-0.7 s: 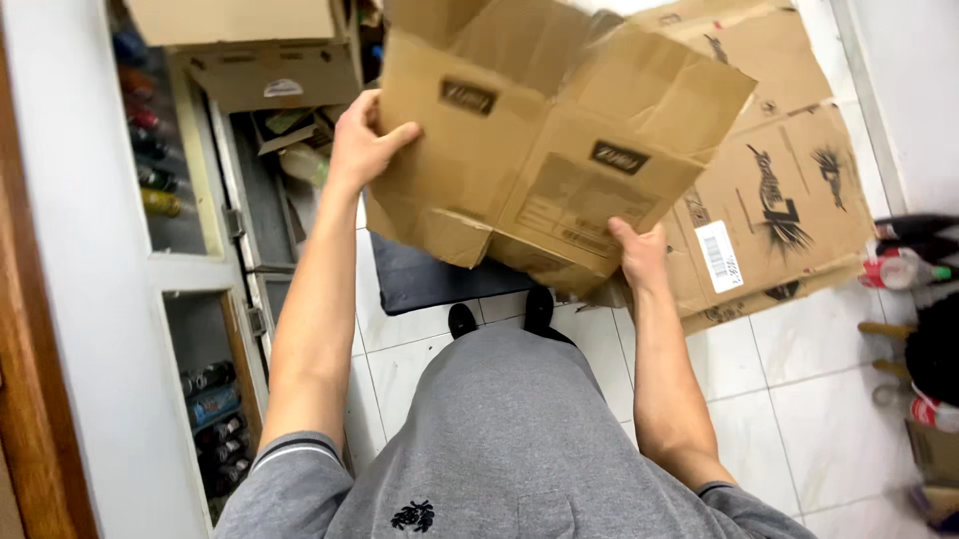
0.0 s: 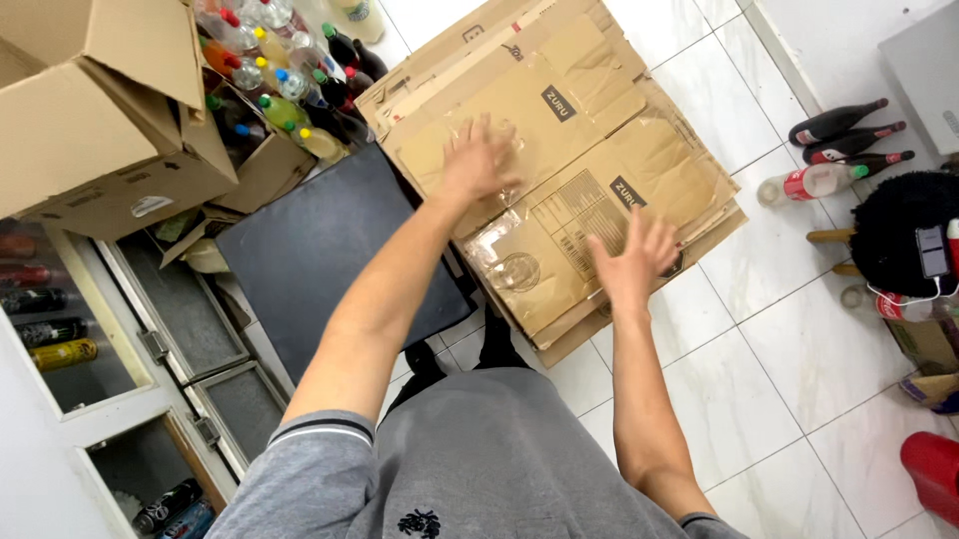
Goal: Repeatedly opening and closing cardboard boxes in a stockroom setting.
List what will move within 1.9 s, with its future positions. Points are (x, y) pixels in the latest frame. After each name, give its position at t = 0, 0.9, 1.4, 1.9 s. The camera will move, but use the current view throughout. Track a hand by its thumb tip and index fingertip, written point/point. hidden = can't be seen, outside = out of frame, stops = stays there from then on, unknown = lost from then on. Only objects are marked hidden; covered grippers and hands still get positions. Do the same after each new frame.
left hand: (517, 178)/(496, 119) (355, 328)/(338, 313) outside outside
right hand: (596, 236)/(653, 208) (418, 255)/(416, 232) (183, 517)/(176, 513) outside

